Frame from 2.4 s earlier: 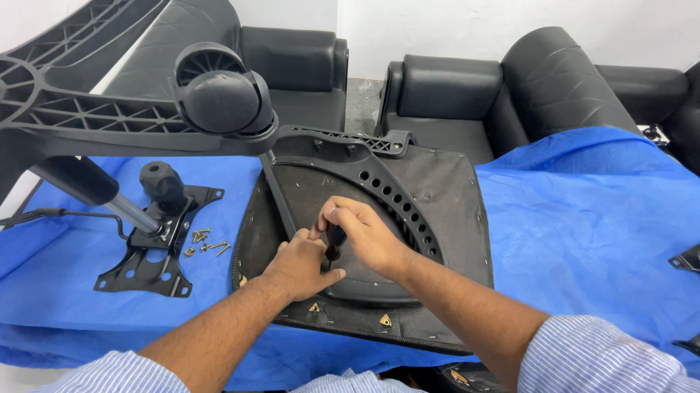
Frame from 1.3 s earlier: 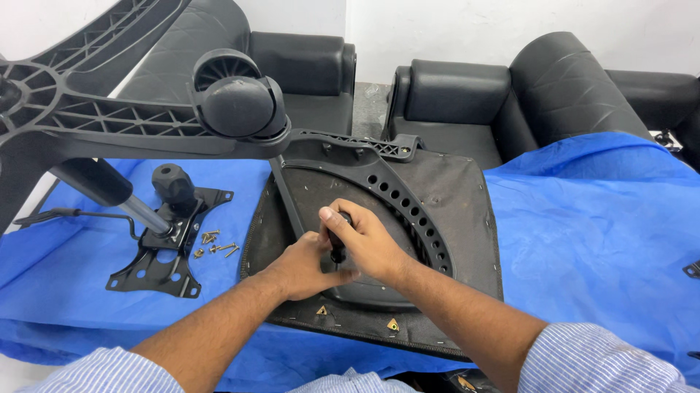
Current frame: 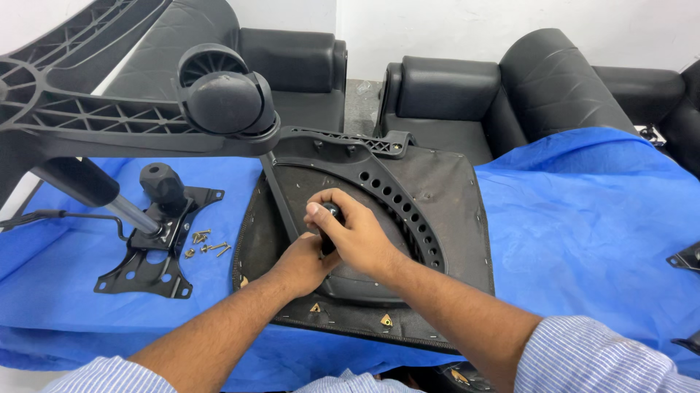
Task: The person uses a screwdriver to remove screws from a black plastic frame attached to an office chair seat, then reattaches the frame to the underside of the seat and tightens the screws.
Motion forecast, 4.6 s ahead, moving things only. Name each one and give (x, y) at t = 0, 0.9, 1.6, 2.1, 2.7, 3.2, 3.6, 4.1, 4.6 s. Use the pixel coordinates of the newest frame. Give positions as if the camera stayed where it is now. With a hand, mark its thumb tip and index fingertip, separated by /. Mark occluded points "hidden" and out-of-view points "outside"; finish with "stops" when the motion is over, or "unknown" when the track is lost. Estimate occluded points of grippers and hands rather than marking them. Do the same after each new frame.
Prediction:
black-handled screwdriver: (328, 234) (332, 231) (334, 234) (342, 236) (344, 238) (342, 240) (347, 238) (345, 241) (347, 245)
black plastic armrest frame: (366, 186) (362, 176) (347, 175) (348, 176) (352, 173) (352, 173) (352, 176) (356, 175) (358, 177)
left hand: (346, 252)/(334, 252) (329, 282)/(311, 227) (326, 276)/(303, 222) (323, 293)/(314, 246) (314, 296)/(323, 265) (314, 294)/(321, 269) (314, 294)/(321, 270) (316, 299)/(322, 274) (321, 300)/(324, 274)
right hand: (312, 210)/(310, 214) (318, 229)/(328, 214) (342, 231)/(333, 213) (348, 232)/(345, 216) (341, 227)/(359, 221) (338, 224)/(351, 217) (356, 233)/(354, 219) (351, 237)/(346, 216) (347, 239)/(358, 225)

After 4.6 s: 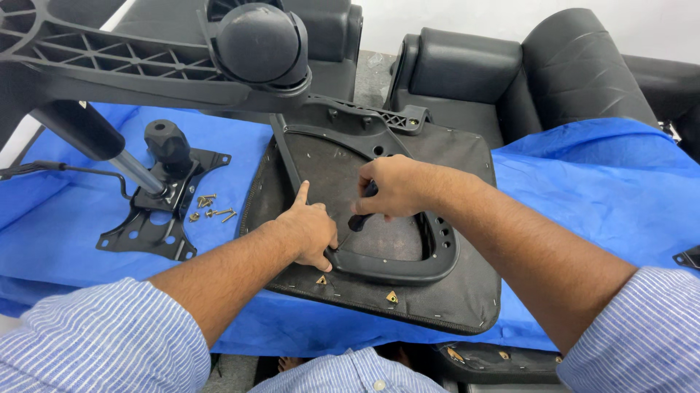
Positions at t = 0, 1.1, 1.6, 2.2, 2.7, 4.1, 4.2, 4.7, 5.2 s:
left hand: (326, 273)/(330, 248) (321, 275)/(324, 244) (320, 277)/(325, 246) (324, 288)/(326, 249) (315, 280)/(322, 258) (320, 270)/(317, 248) stops
right hand: (360, 212)/(371, 200) (367, 210)/(366, 200) (363, 216)/(362, 203) (361, 221)/(355, 193) (355, 224)/(355, 196) (357, 212)/(363, 193) (360, 213)/(362, 193) (350, 206)/(364, 198) (369, 207)/(371, 196)

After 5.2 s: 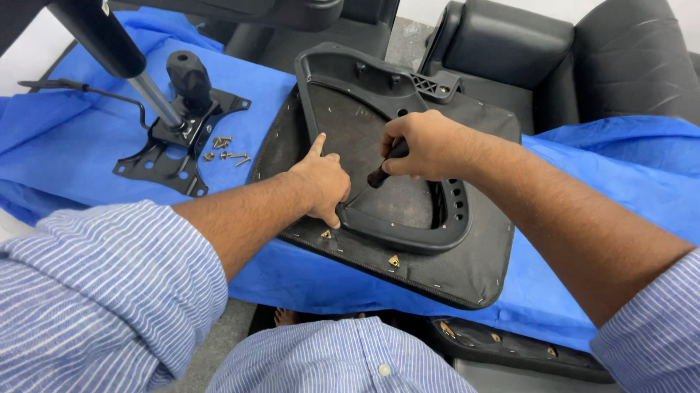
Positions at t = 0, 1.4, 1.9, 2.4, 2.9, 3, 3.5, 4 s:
black-handled screwdriver: (380, 176) (375, 177) (404, 190) (367, 163) (346, 91) (346, 91) (360, 125) (398, 185)
right hand: (389, 170)/(392, 159) (380, 162)/(380, 152) (429, 200)/(431, 192) (391, 186)/(392, 159) (358, 140)/(357, 114) (356, 139)/(355, 114) (384, 154)/(383, 139) (426, 183)/(421, 172)

